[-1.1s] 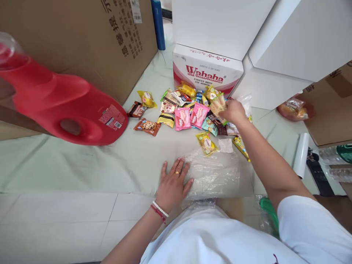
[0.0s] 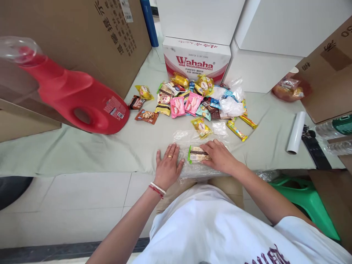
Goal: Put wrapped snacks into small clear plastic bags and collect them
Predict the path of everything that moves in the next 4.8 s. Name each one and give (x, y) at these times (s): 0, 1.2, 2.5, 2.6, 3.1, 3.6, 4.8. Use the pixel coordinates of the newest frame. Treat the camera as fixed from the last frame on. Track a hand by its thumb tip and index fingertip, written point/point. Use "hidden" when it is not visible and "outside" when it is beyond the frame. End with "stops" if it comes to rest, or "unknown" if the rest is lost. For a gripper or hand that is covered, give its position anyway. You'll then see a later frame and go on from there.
beige snack packet with green ends: (199, 155) (201, 152) (199, 153) (199, 153) (202, 152) (201, 153) (244, 129)
small clear plastic bag: (198, 154) (200, 149) (196, 153) (196, 153) (202, 152) (202, 153) (244, 130)
left hand: (182, 159)/(179, 146) (173, 147)/(171, 152) (168, 140)/(168, 139) (171, 135)/(171, 134) (195, 148)/(199, 151) (200, 150)/(190, 146) (220, 148)/(222, 134)
right hand: (202, 161)/(199, 148) (226, 149)/(223, 151) (206, 165)/(197, 162) (205, 165)/(201, 164) (205, 161)/(198, 163) (215, 149)/(212, 149) (253, 130)/(253, 125)

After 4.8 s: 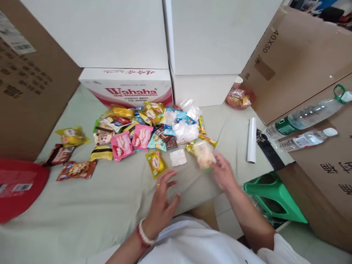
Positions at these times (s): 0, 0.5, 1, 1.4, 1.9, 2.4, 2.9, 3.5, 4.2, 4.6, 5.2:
beige snack packet with green ends: (204, 155) (216, 131) (226, 110) (233, 95) stops
small clear plastic bag: (204, 155) (216, 131) (226, 110) (233, 94) stops
small clear plastic bag: (178, 157) (178, 157) (178, 157) (177, 157) (166, 180) (164, 182) (167, 176) (169, 180) (167, 188) (169, 192) (163, 178)

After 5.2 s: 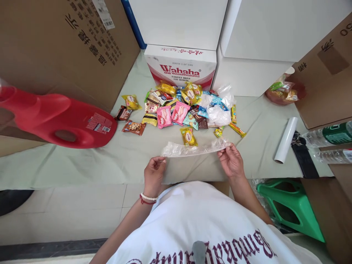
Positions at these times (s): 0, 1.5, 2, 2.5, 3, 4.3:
small clear plastic bag: (195, 149) (205, 149) (198, 156) (198, 160) (197, 161) (201, 153)
left hand: (166, 159)/(162, 160) (208, 149)/(204, 152) (201, 141)/(202, 147) (203, 147)/(202, 143) (200, 148)/(200, 147) (190, 156)/(190, 157)
right hand: (227, 147)/(227, 146) (218, 147)/(215, 148) (213, 152)/(208, 151) (211, 156)/(206, 154) (203, 151)/(203, 146) (222, 141)/(221, 141)

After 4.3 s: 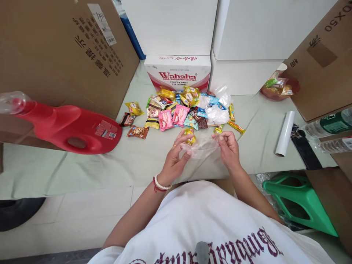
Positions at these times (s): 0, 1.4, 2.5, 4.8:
small clear plastic bag: (201, 149) (199, 142) (197, 156) (187, 158)
left hand: (191, 152)/(191, 153) (182, 143)/(177, 142) (171, 156)/(171, 160) (181, 167)/(176, 153)
right hand: (221, 137)/(220, 137) (206, 143)/(211, 147) (222, 151)/(222, 154) unknown

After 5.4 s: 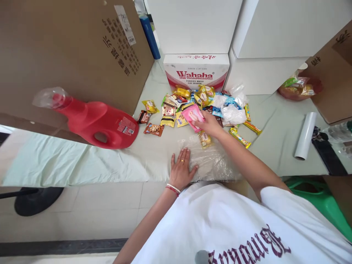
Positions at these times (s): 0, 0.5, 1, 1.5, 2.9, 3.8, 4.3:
small clear plastic bag: (208, 160) (211, 163) (207, 164) (207, 163) (210, 155) (203, 153) (201, 158)
pair of pink snack packets: (194, 117) (206, 160) (205, 162) (205, 158) (204, 157) (202, 156) (200, 158)
left hand: (196, 166)/(190, 150) (195, 167)/(190, 151) (191, 166)/(188, 152) (184, 176)/(190, 167) (194, 170)/(200, 164) (187, 154)/(179, 144) (181, 156)/(184, 156)
right hand: (193, 124)/(196, 121) (207, 169)/(204, 152) (213, 168)/(205, 153) (217, 171)/(211, 155) (226, 148)/(228, 151) unknown

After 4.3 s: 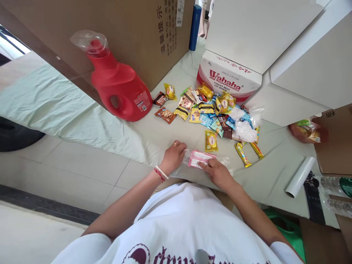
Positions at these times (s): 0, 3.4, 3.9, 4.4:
small clear plastic bag: (202, 160) (318, 128) stops
pair of pink snack packets: (201, 160) (318, 128) stops
right hand: (209, 169)/(197, 164) (314, 200)/(324, 206) (305, 198)/(316, 203) (309, 182)/(311, 183)

